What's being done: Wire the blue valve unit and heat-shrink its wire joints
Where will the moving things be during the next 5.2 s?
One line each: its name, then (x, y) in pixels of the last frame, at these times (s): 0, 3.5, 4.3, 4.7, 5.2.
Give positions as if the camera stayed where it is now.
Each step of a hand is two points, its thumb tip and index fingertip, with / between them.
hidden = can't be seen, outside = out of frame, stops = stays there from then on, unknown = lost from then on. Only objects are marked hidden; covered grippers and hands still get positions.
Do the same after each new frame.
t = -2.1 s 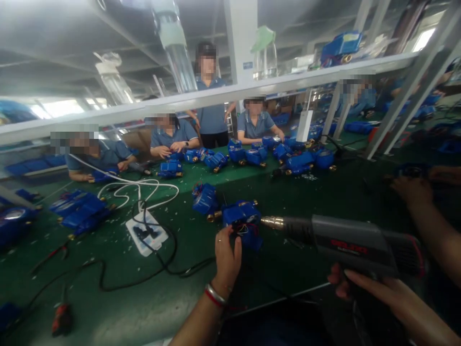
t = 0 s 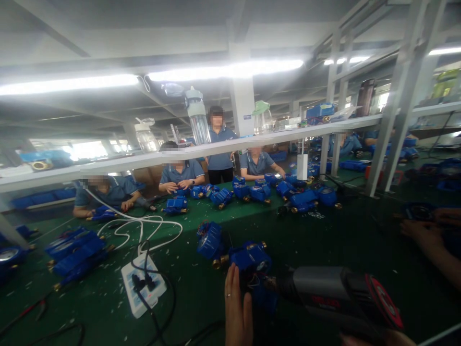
small blue cover with wired battery: (265, 296) (265, 296) (267, 291) (266, 290) (258, 288)
left hand: (244, 291)/(237, 268) (245, 291)/(242, 284) (262, 295)/(258, 286) stops

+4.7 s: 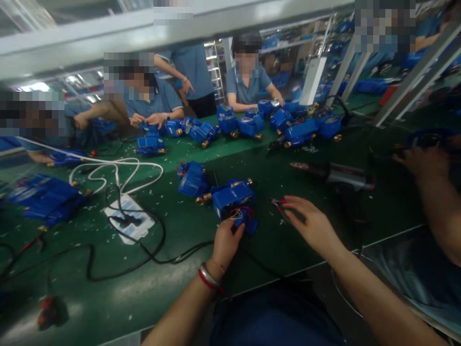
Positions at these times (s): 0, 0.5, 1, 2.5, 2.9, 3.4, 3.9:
left hand: (243, 225)/(241, 220) (242, 227)/(242, 219) (242, 227)/(242, 221) (244, 212)/(242, 214) (243, 213)/(241, 215) stops
right hand: (291, 212)/(285, 206) (245, 216)/(241, 217) (242, 215)/(242, 217) (247, 230)/(252, 208) stops

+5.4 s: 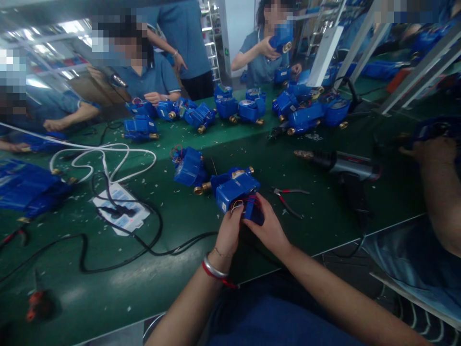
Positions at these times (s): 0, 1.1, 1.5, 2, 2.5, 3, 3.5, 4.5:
red-handled cutting pliers: (286, 197) (286, 197) (287, 200) (310, 194) (280, 217) (267, 224) (265, 223) (267, 217)
right hand: (245, 220)/(257, 194) (284, 210)/(289, 193) (284, 212)/(289, 195) (327, 191)/(301, 190) (287, 230)/(276, 210) (270, 232)/(265, 213) (271, 231)/(264, 213) (276, 224)/(263, 212)

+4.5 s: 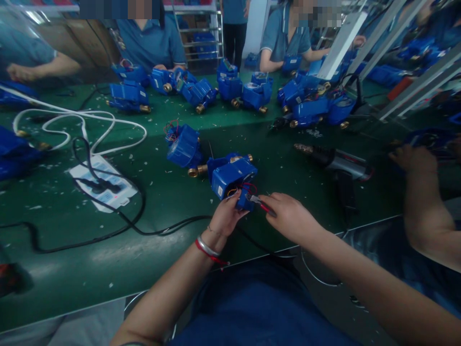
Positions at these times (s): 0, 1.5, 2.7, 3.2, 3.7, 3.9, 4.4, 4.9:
red-handled cutting pliers: (263, 205) (263, 200) (270, 189) (284, 195) (284, 199) (272, 196) (254, 186) (264, 179)
left hand: (240, 191)/(245, 190) (241, 191)/(245, 191) (241, 191)/(243, 190) (236, 189)/(244, 188) (235, 190)/(248, 190) (237, 190)/(252, 194) (235, 191)/(255, 200) (242, 187)/(248, 184)
right hand: (271, 212)/(259, 200) (269, 205)/(257, 190) (272, 197)/(264, 186) (287, 206)/(280, 190) (287, 206)/(280, 190) (272, 204)/(267, 190) (250, 197)/(250, 181) (261, 184)/(261, 177)

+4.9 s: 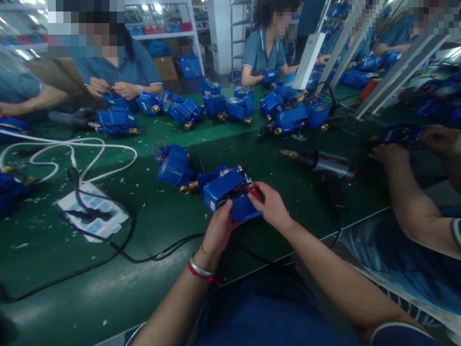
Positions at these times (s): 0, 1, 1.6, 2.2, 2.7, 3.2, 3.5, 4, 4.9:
red-handled cutting pliers: (253, 189) (249, 195) (268, 187) (282, 194) stops
left hand: (232, 200)/(239, 195) (245, 211)/(246, 199) (247, 208)/(242, 202) (248, 210)/(244, 206) (247, 214)/(247, 210) (247, 214)/(249, 213) (249, 216)/(251, 218) (249, 215)/(249, 216) (247, 213)/(244, 218)
right hand: (251, 195)/(250, 188) (247, 204)/(243, 193) (269, 196)/(264, 184) (256, 202)/(249, 189) (247, 206)/(241, 202) (249, 192)/(245, 194) (248, 186)/(246, 189) (252, 193)/(252, 195) (253, 195)/(247, 193)

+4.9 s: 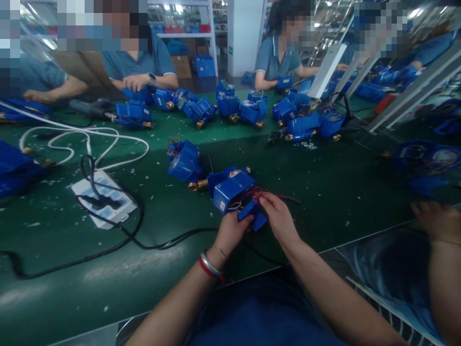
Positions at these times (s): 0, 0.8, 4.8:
left hand: (253, 216)/(250, 220) (251, 211)/(252, 210) (258, 212)/(252, 210)
right hand: (261, 199)/(256, 195) (265, 202)/(260, 201) (343, 182)/(342, 180)

